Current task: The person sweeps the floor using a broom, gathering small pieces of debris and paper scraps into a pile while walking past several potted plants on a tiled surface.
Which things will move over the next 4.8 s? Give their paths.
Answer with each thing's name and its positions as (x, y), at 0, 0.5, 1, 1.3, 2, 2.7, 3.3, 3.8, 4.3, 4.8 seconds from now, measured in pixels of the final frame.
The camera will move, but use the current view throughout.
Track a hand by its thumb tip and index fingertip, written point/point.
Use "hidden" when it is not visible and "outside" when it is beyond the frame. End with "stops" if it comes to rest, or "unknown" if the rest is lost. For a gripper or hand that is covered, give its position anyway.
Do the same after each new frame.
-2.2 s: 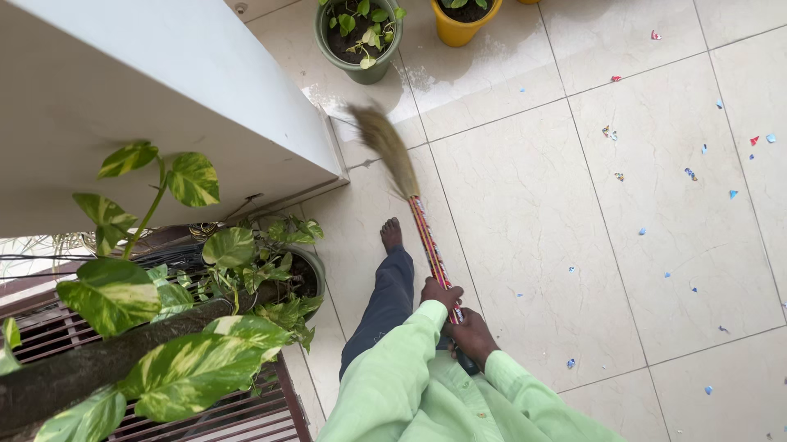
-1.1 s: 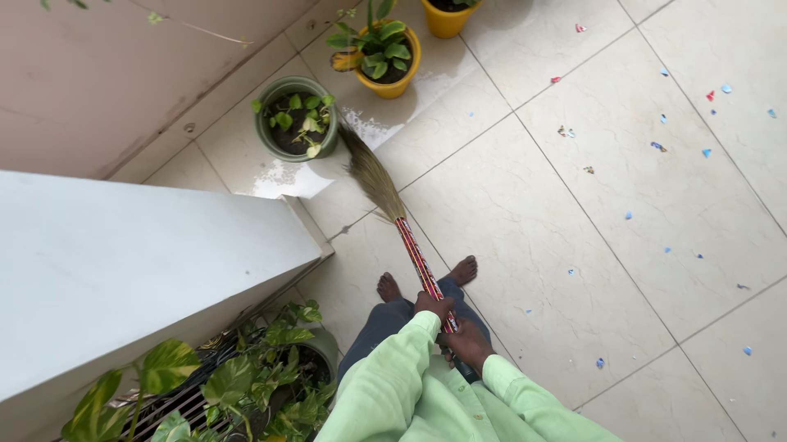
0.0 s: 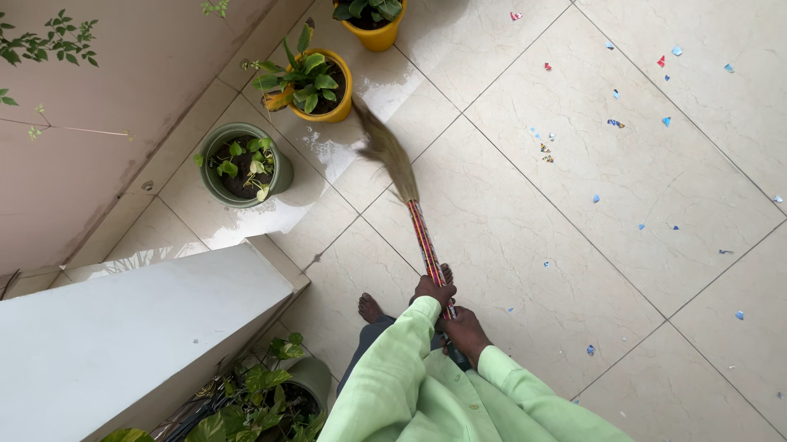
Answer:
grass broom with red patterned handle: (417, 219) (463, 190) (392, 203) (459, 172) (417, 138) (451, 79) (564, 141) (506, 132) (587, 178) (569, 135)
left hand: (454, 284)/(438, 281) (469, 275)/(456, 268) (439, 268)/(437, 267) (449, 254)/(438, 249) (420, 218)/(402, 208) (450, 161)/(439, 161) (507, 213)/(498, 202) (469, 208)/(454, 200) (510, 231)/(503, 223) (485, 183)/(480, 168)
right hand: (436, 321)/(439, 322) (442, 307)/(446, 307) (412, 301)/(417, 297) (413, 265)/(415, 269) (391, 221)/(394, 221) (428, 174)/(434, 177) (486, 204)/(480, 213) (458, 209)/(460, 215) (494, 208)/(486, 217) (463, 148)/(454, 157)

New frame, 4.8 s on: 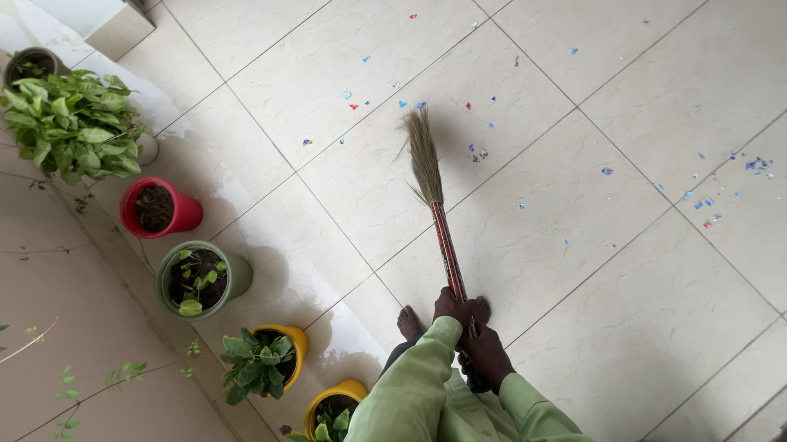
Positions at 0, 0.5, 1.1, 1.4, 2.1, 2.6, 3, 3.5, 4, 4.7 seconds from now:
grass broom with red patterned handle: (441, 227) (528, 253) (584, 364) (488, 282) (562, 263) (593, 318) (552, 210) (673, 286) (614, 216) (707, 172)
left hand: (475, 300)/(457, 298) (522, 346)/(507, 331) (530, 426)/(519, 405) (460, 345)/(450, 339) (520, 331)/(509, 318) (546, 366)/(533, 353) (537, 272)/(523, 272) (615, 350)/(602, 334) (583, 271)/(569, 268) (668, 239)/(648, 232)
right hand: (454, 334)/(459, 338) (495, 365)/(492, 375) (501, 419)/(491, 423) (440, 353)/(440, 355) (484, 328)/(479, 337) (533, 354)/(517, 361) (527, 290)/(527, 295) (595, 344)/(583, 351) (577, 264)/(568, 270) (643, 231)/(634, 240)

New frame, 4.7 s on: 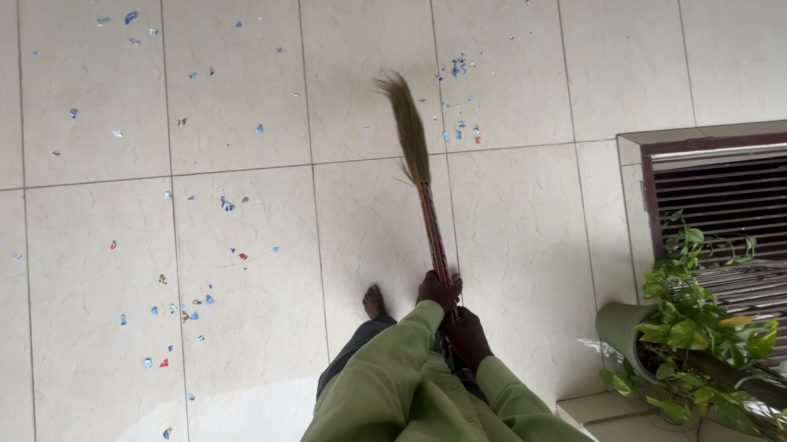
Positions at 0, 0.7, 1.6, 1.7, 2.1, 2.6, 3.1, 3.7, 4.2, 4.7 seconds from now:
grass broom with red patterned handle: (428, 206) (506, 198) (481, 133) (517, 128) (489, 123) (359, 86) (495, 36) (531, 45) (409, 30) outside
left hand: (459, 281)/(445, 282) (520, 265)/(507, 266) (513, 208)/(499, 207) (536, 207)/(519, 205) (511, 183)/(497, 188) (419, 138)/(414, 144) (521, 110)/(504, 109) (555, 107)/(543, 114) (466, 83)/(461, 88) (591, 52)/(572, 59)
right hand: (437, 318)/(441, 322) (508, 278)/(510, 285) (501, 229)/(507, 235) (519, 223)/(520, 234) (495, 190)/(496, 198) (427, 150)/(432, 147) (504, 133)/(507, 141) (553, 103)/(554, 111) (489, 90)/(489, 91) (578, 62)/(575, 71)

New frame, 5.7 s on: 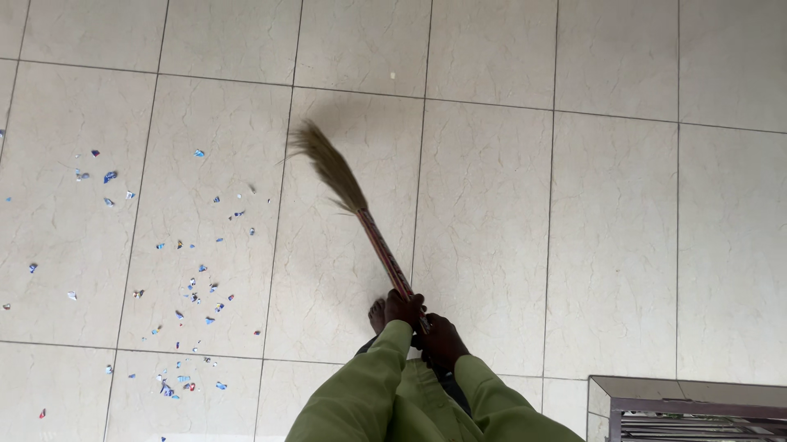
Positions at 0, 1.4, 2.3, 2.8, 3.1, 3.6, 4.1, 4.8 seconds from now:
grass broom with red patterned handle: (370, 227) (458, 136) (321, 103) (425, 54) (435, 55) (319, 54) outside outside
left hand: (421, 296)/(411, 295) (497, 210)/(482, 210) (377, 148)/(378, 157) (454, 122)/(439, 128) (459, 116)/(443, 123) (389, 97)/(379, 114) (480, 22)/(463, 35) outside/(351, 11)
right hand: (412, 337)/(419, 331) (491, 235)/(494, 235) (371, 154)/(381, 156) (432, 136)/(435, 146) (433, 121)/(434, 133) (389, 90)/(393, 91) (455, 27)/(459, 37) outside

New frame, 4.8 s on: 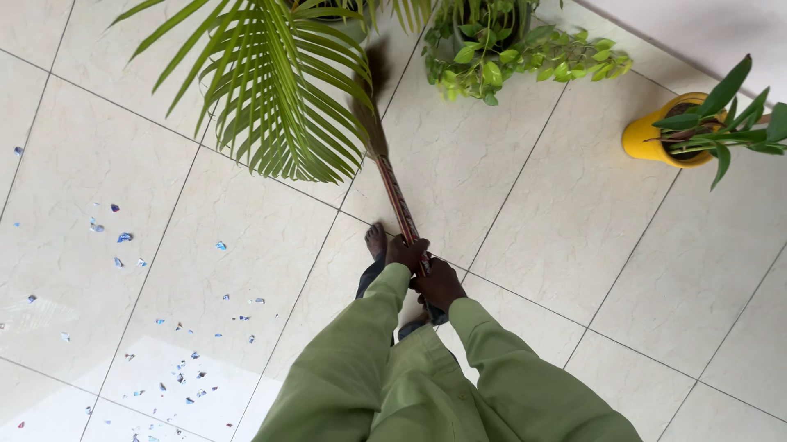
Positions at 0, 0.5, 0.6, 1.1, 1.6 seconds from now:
grass broom with red patterned handle: (387, 174) (438, 171) (450, 163) (349, 192) (381, 168)
left hand: (425, 241)/(419, 244) (474, 266)/(461, 257) (482, 254)/(469, 248) (394, 215)/(386, 220) (436, 240)/(426, 235)
right hand: (409, 281)/(418, 274) (446, 305)/(457, 299) (453, 290)/(461, 287) (402, 255)/(406, 241) (423, 282)/(433, 274)

